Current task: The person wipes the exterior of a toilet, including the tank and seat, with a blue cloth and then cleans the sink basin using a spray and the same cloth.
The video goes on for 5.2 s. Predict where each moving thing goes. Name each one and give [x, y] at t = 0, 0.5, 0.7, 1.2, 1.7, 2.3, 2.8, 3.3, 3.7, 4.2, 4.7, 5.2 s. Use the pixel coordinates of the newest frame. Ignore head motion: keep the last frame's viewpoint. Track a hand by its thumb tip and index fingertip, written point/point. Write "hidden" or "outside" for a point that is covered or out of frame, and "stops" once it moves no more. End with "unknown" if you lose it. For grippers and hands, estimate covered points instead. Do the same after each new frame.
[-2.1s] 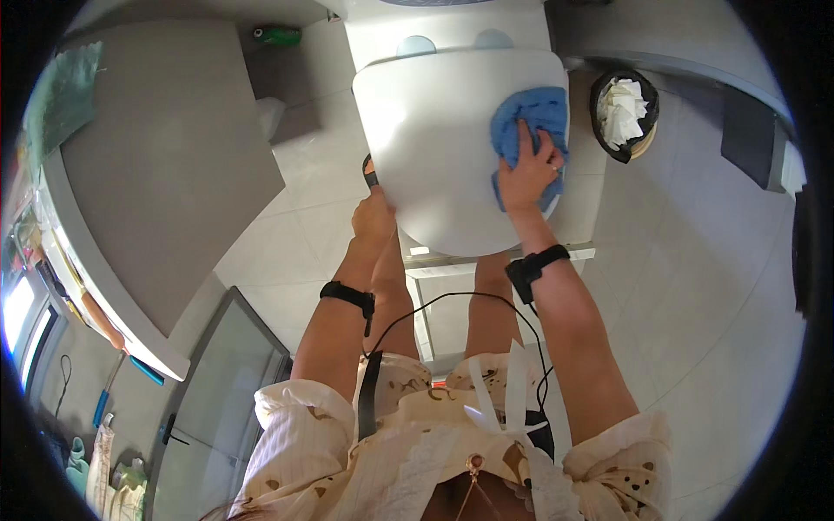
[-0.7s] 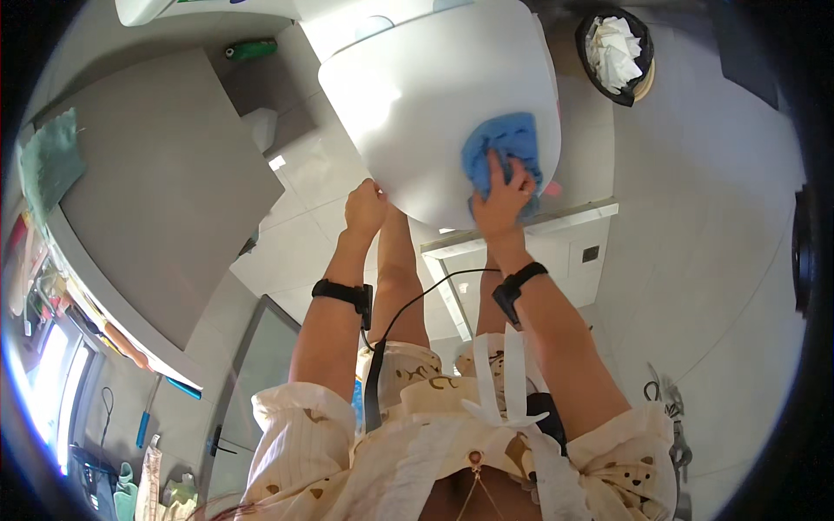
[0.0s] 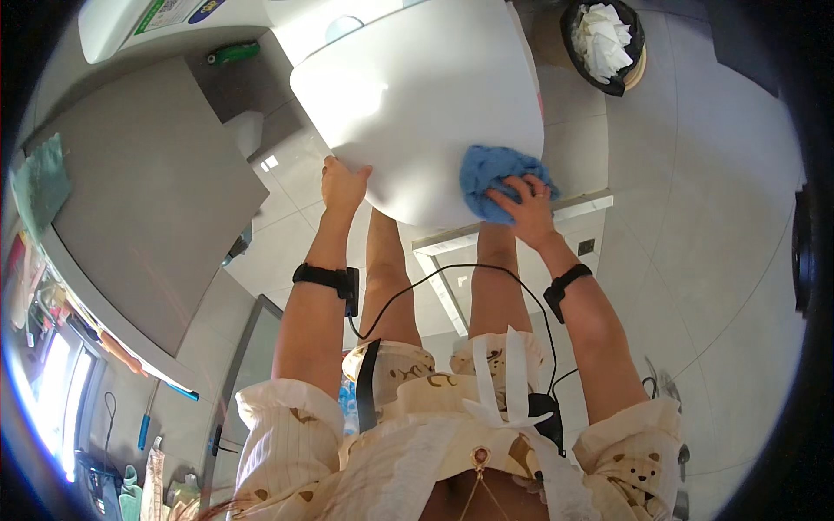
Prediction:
blue cleaning cloth: [503, 181] [505, 99] [407, 52] [429, 5] outside [332, 56] [340, 33] [540, 13] outside outside outside outside
left hand: [369, 168]/[338, 160] [395, 134]/[318, 128] [399, 138]/[319, 130] [405, 139]/[324, 134] [407, 139]/[325, 133] [409, 130]/[336, 123] [412, 137]/[330, 127] [409, 136]/[327, 133] [409, 137]/[328, 131] [409, 140]/[329, 130] [415, 138]/[332, 126] [412, 137]/[332, 123]
right hand: [509, 211]/[490, 193] [481, 121]/[488, 80] [401, 82]/[380, 46] [431, 10]/outside outside [307, 68]/[307, 52] [345, 41]/[324, 28] outside outside unknown

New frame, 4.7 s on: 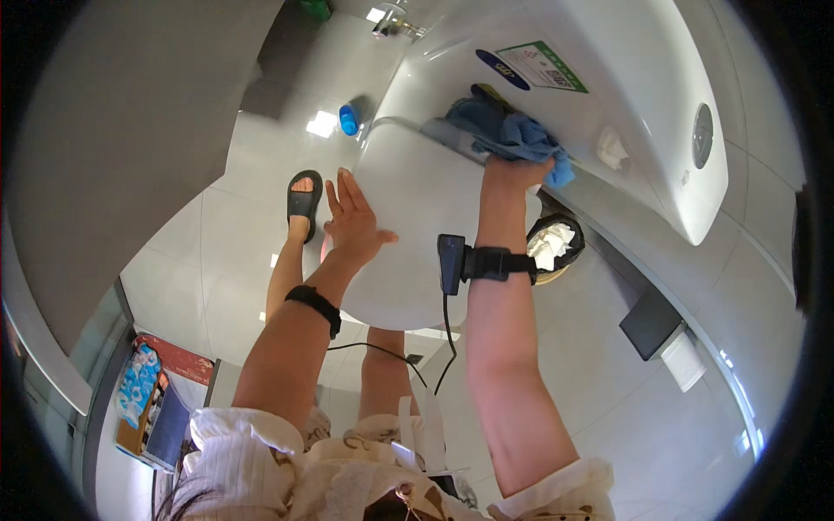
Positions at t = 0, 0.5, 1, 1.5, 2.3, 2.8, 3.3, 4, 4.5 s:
blue cleaning cloth: [508, 133] [550, 128] [511, 115] [428, 84] [431, 76] outside outside outside [643, 79]
left hand: [390, 236]/[342, 173] [390, 234]/[344, 171] [395, 233]/[349, 174] [452, 78]/[416, 93] [417, 43]/[431, 43] outside outside outside [611, 138]/[659, 102]
right hand: [559, 139]/[547, 112] [592, 149]/[574, 119] [555, 116]/[549, 91] [479, 127]/[475, 123] [434, 223]/[508, 210] [434, 229]/[508, 215] [429, 228]/[505, 215] [420, 222]/[496, 210] [422, 216]/[491, 201]

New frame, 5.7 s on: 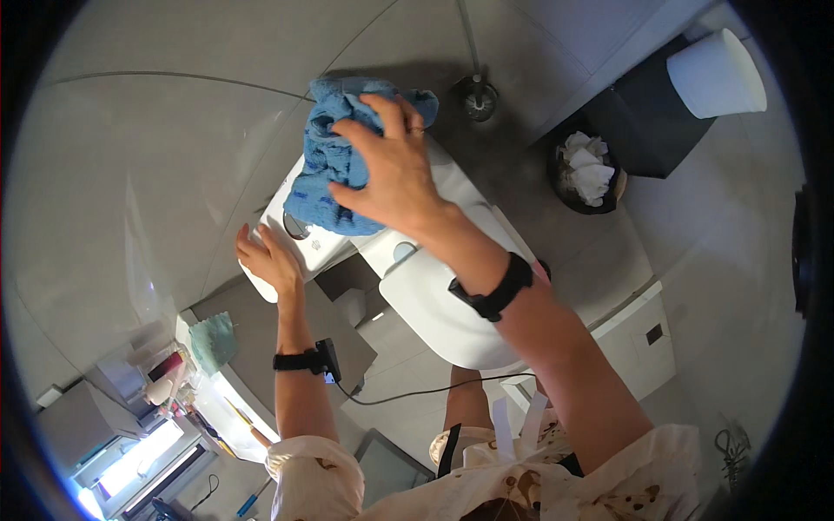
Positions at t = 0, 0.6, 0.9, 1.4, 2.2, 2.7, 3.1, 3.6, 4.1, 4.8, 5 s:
blue cleaning cloth: [349, 154] [433, 116] [448, 125] [471, 124] [269, 229] [291, 252] [275, 249] [278, 237] [408, 114] [312, 212] [404, 137]
left hand: [259, 227]/[244, 224] [266, 224]/[252, 223] [268, 221]/[256, 218] [277, 213]/[262, 209] [281, 288]/[284, 278] [309, 296]/[314, 282] [314, 300]/[324, 283] [269, 279]/[279, 267] [260, 250]/[269, 253] [269, 245]/[271, 251] [263, 252]/[262, 263]
right hand: [339, 185]/[341, 130] [438, 105]/[434, 100] [453, 119]/[447, 120] [476, 136]/[473, 119] [281, 266]/[262, 227] [330, 286]/[298, 278] [287, 263]/[264, 245] [291, 249]/[268, 229] [420, 131]/[413, 87] [350, 247]/[317, 230] [429, 188]/[403, 155]

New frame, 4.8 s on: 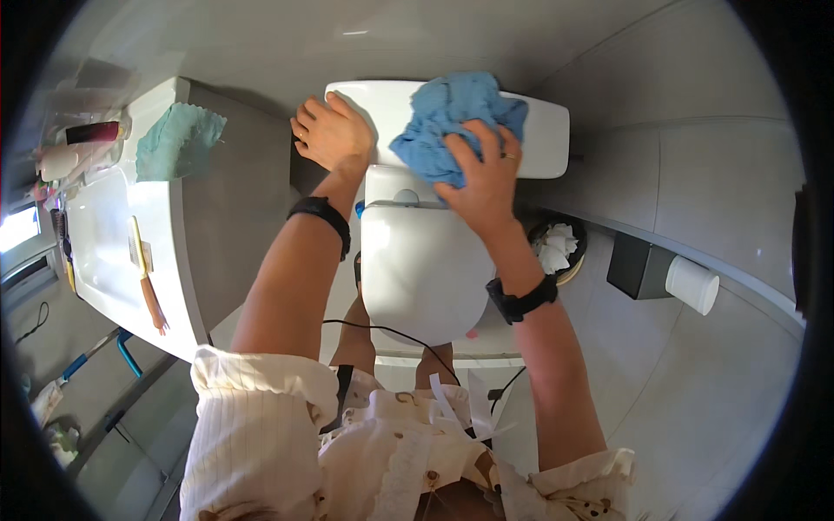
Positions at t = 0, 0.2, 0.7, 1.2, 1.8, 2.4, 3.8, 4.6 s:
blue cleaning cloth: [456, 124] [557, 156] [493, 143] [555, 156] [460, 106] [588, 152] [346, 195] [500, 205]
left hand: [338, 94]/[321, 100] [329, 95]/[306, 102] [341, 102]/[320, 108] [327, 91]/[308, 100] [341, 94]/[321, 102] [350, 89]/[330, 101] [312, 93]/[298, 102] [318, 93]/[301, 104]
right hand: [449, 175]/[453, 142] [530, 192]/[550, 165] [452, 177]/[474, 155] [530, 192]/[546, 170] [435, 144]/[433, 111] [565, 163]/[604, 150] [376, 178]/[367, 181] [486, 218]/[508, 197]

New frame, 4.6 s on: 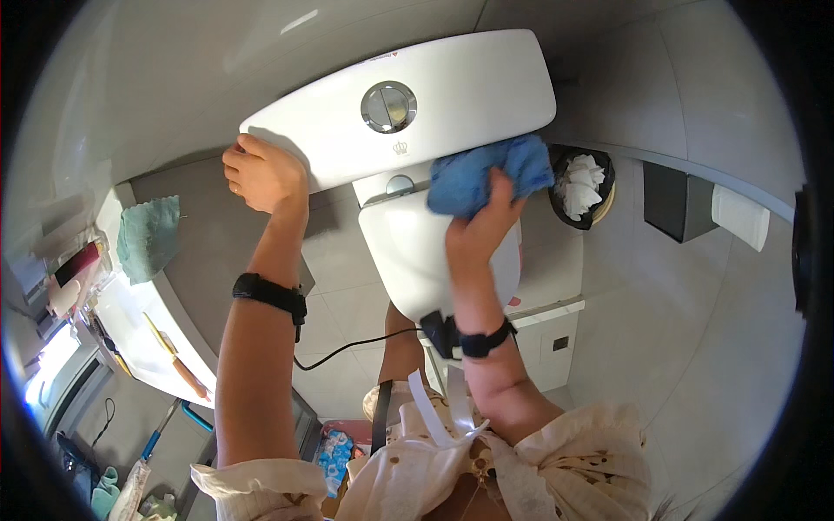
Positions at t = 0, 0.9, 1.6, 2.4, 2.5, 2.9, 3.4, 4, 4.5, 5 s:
blue cleaning cloth: [487, 175] [433, 176] [399, 191] [353, 220] [348, 216] [354, 202] [527, 158] [543, 148] [554, 55] [352, 68]
left hand: [242, 136]/[237, 149] [243, 135]/[241, 149] [245, 138]/[244, 150] [243, 136]/[238, 149] [244, 136]/[240, 149] [247, 136]/[245, 149] [246, 135]/[243, 149] [253, 136]/[249, 148] [253, 134]/[247, 151] [266, 123]/[260, 131]
right hand: [477, 194]/[494, 162] [448, 148]/[453, 150] [411, 164]/[419, 156] [373, 197]/[350, 186] [365, 187]/[344, 178] [380, 161]/[363, 153] [539, 139]/[529, 129] [539, 110]/[552, 104] [546, 88]/[547, 46] [358, 109]/[339, 72]

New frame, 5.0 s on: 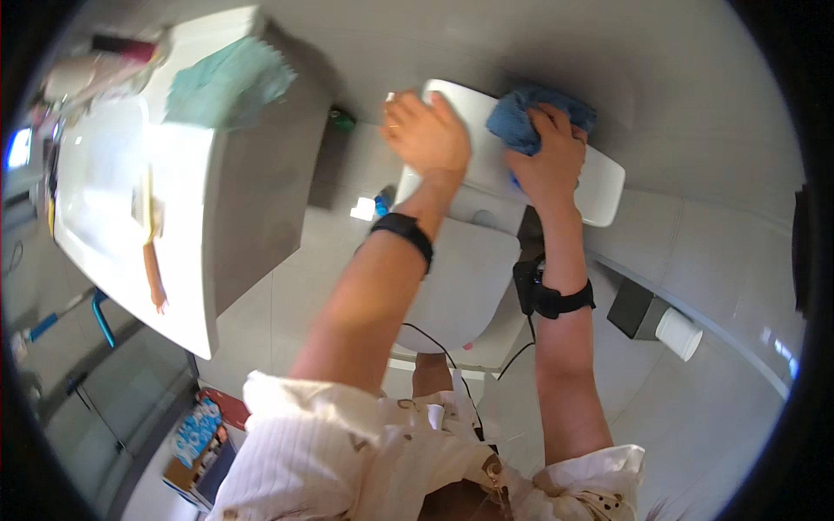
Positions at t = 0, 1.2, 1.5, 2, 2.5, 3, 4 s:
blue cleaning cloth: [534, 120] [466, 127] [574, 181] hidden [753, 240] [719, 274] [779, 354]
left hand: [434, 95]/[413, 94] [352, 261]/[346, 244] [377, 266]/[369, 253] [474, 276]/[466, 257] [427, 287]/[419, 270] [451, 288]/[444, 270] [481, 278]/[469, 254]
right hand: [515, 145]/[523, 115] [470, 172]/[462, 140] [566, 213]/[568, 191] unknown

